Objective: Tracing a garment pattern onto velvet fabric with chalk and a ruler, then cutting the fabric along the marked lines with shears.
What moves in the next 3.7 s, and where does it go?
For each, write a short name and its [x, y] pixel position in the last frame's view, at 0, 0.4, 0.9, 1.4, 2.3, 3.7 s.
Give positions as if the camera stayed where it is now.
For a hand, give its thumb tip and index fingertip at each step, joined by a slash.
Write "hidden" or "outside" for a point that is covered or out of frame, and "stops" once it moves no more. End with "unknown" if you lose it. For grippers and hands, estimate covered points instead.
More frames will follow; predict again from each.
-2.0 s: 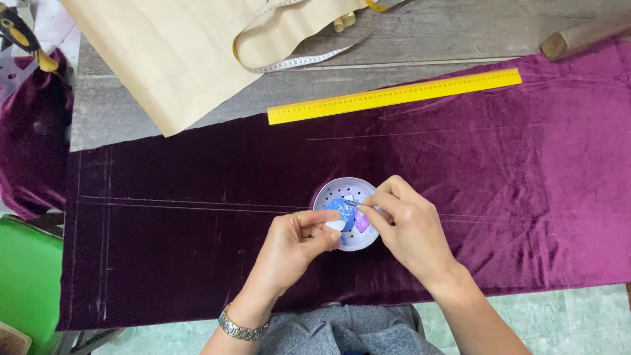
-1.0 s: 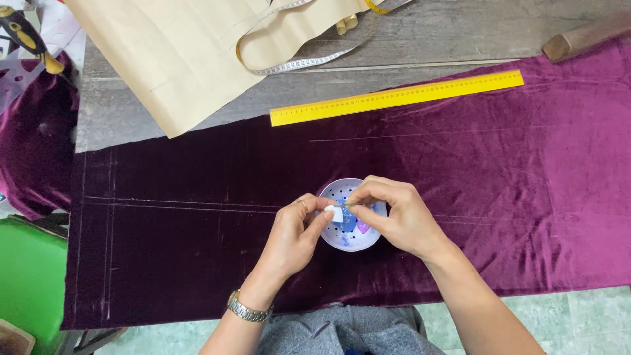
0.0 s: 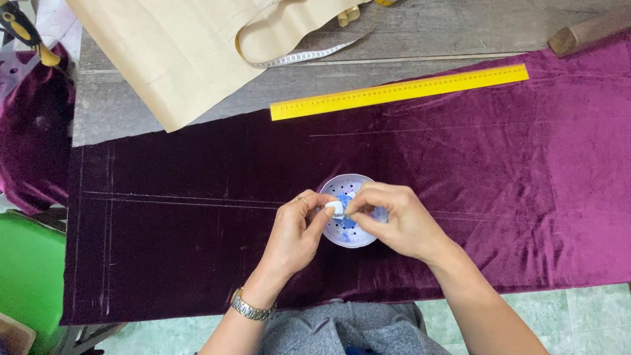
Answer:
white tailor's chalk: [335, 208] [336, 211] [336, 211] [325, 200] hidden [398, 131]
round tin with perforated lid: [351, 210] [351, 210] [351, 210] [346, 209] [451, 0] [459, 6]
large brown paper pattern: [185, 45] [185, 45] [185, 45] [185, 45] [185, 45] outside
left hand: [331, 208]/[337, 202] [331, 211]/[338, 205] [332, 209]/[337, 204] [323, 201]/[326, 192] unknown
right hand: [351, 217]/[346, 215] [357, 211]/[352, 210] [354, 236]/[352, 228] [342, 234]/[336, 175] [420, 19]/outside [400, 132]/[395, 133]

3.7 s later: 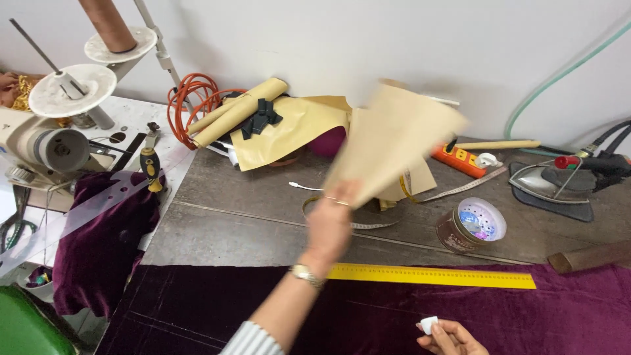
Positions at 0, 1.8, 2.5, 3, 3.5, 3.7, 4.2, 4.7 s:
white tailor's chalk: [429, 324] [416, 333] [425, 334] [419, 338] [412, 342] [409, 343] outside outside
large brown paper pattern: [389, 143] [349, 106] [279, 123] [290, 161] [300, 152] stops
left hand: [334, 213]/[354, 182] [306, 164]/[313, 151] [241, 161]/[237, 153] [216, 204]/[206, 190] [213, 222]/[192, 204] [222, 229]/[203, 211] [294, 221]/[289, 201] [334, 232]/[334, 210]
right hand: [431, 326]/[426, 324] [418, 333]/[413, 334] [428, 335]/[422, 334] unknown

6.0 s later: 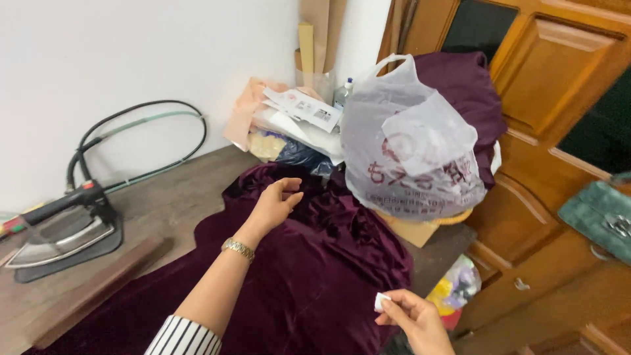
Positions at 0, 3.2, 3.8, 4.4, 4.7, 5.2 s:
white tailor's chalk: [382, 302] [355, 228] [317, 264] [314, 311] [347, 301] [358, 295]
printed paper pattern with dark columns: [301, 130] [292, 116] [211, 329] [215, 343] [212, 346] [203, 341]
white paper pattern with red stamp: [304, 106] [280, 185] [276, 190] stops
left hand: [300, 192]/[301, 180] [289, 137]/[281, 127] outside outside outside outside
right hand: [384, 301]/[377, 299] [353, 227]/[355, 228] [319, 262]/[317, 265] [316, 309]/[315, 308] [350, 299]/[349, 300] [360, 293]/[360, 294]

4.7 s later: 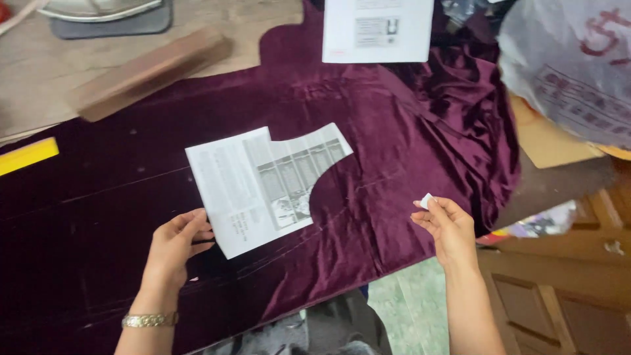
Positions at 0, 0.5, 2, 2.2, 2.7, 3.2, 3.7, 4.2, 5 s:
white tailor's chalk: [426, 201] [445, 202] [443, 185] [439, 192] [437, 194] stops
printed paper pattern with dark columns: [261, 187] [255, 180] [335, 233] [351, 229] stops
left hand: [204, 214]/[203, 216] [212, 216]/[208, 212] [296, 260]/[297, 266] [298, 258]/[299, 263] [299, 257]/[300, 262] [301, 256]/[290, 257] stops
right hand: [431, 201]/[428, 201] [450, 201]/[446, 201] [441, 186]/[448, 191] [438, 193]/[443, 197] [436, 196]/[438, 200] [432, 198]/[430, 197] stops

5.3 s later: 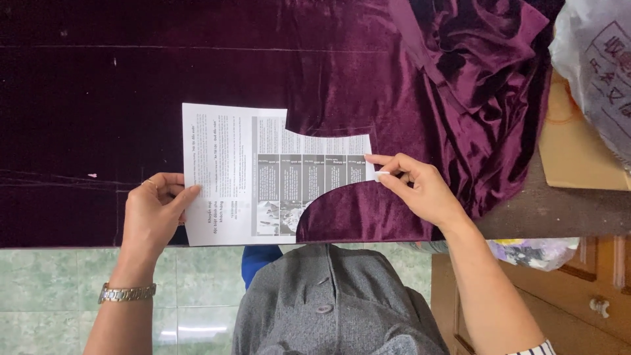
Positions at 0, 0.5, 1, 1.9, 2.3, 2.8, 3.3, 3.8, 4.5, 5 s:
left hand: [196, 191]/[188, 185] [198, 189]/[187, 185] [195, 188]/[189, 187] [257, 222]/[260, 219] [282, 235]/[282, 238] [285, 233]/[283, 238] [289, 227]/[289, 223] [284, 235]/[291, 216] [292, 221]/[301, 204] [301, 193]/[343, 173]

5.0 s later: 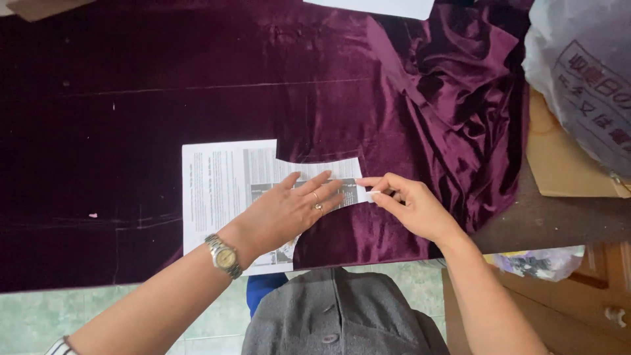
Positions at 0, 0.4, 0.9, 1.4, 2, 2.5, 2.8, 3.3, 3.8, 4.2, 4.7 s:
white tailor's chalk: [373, 195] [388, 183] [400, 200] [383, 204] [388, 203] [387, 204] [389, 206] [378, 209] [341, 235] [358, 222] [377, 193]
printed paper pattern with dark columns: [261, 202] [261, 200] [253, 199] [250, 192] [254, 191] [253, 191] [253, 190] [251, 189] [253, 189] [251, 190] [255, 201]
left hand: [295, 220]/[335, 197] [289, 239]/[351, 201] [286, 239]/[351, 199] [284, 237]/[346, 199] [291, 237]/[347, 201] [300, 232]/[347, 200] [299, 229]/[347, 200] [299, 226]/[346, 200] [297, 226]/[346, 201] [299, 219]/[341, 196] [196, 201]/[178, 190]
right hand: [372, 196]/[367, 196] [387, 179]/[383, 179] [402, 204]/[398, 203] [388, 204]/[379, 201] [394, 205]/[385, 203] [391, 205]/[384, 204] [394, 208]/[386, 205] [382, 210]/[377, 208] [342, 235]/[337, 232] [356, 221]/[355, 221] [379, 193]/[373, 197]

